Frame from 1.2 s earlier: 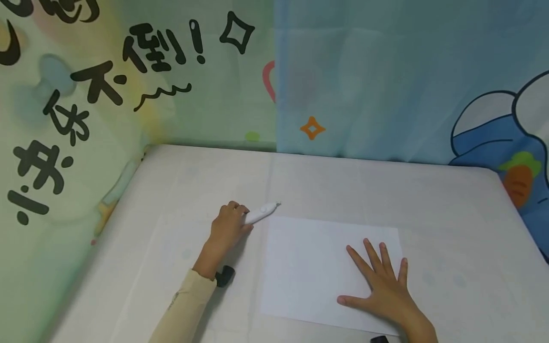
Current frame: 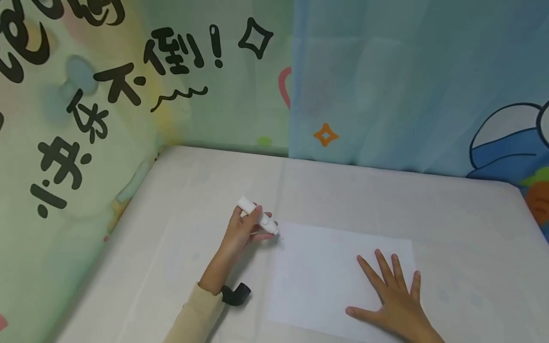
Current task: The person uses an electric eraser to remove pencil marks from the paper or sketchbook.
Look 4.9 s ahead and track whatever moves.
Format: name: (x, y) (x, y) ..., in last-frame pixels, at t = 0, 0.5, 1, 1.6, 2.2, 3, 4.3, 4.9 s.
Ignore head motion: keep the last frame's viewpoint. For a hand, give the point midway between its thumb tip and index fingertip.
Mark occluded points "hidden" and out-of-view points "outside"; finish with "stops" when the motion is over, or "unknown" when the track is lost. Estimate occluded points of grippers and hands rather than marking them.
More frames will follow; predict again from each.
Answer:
left hand: (278, 204) (287, 219) (289, 215) (290, 215) (291, 216) stops

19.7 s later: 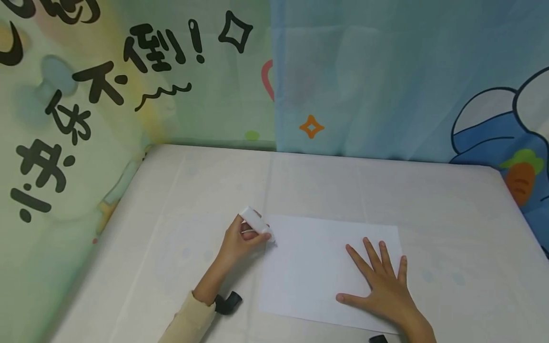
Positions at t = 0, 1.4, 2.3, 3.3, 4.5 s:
white electric eraser: (258, 225) (266, 240) (265, 236) (264, 237) (261, 232)
left hand: (282, 224) (292, 240) (291, 237) (290, 237) (286, 231)

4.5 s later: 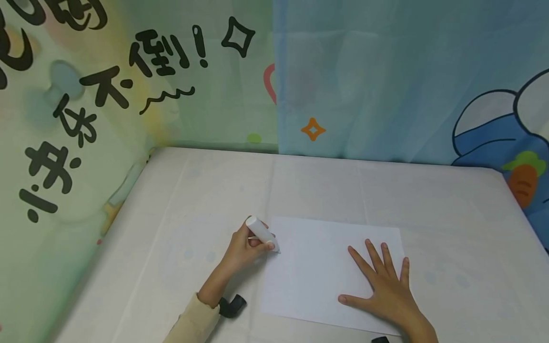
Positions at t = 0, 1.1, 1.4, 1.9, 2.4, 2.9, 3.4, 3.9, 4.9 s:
white electric eraser: (262, 233) (264, 234) (264, 234) (265, 239) (264, 235) (265, 239) (264, 237) (264, 239) (267, 245)
left hand: (288, 233) (289, 233) (289, 233) (291, 237) (289, 234) (290, 238) (289, 236) (289, 238) (292, 244)

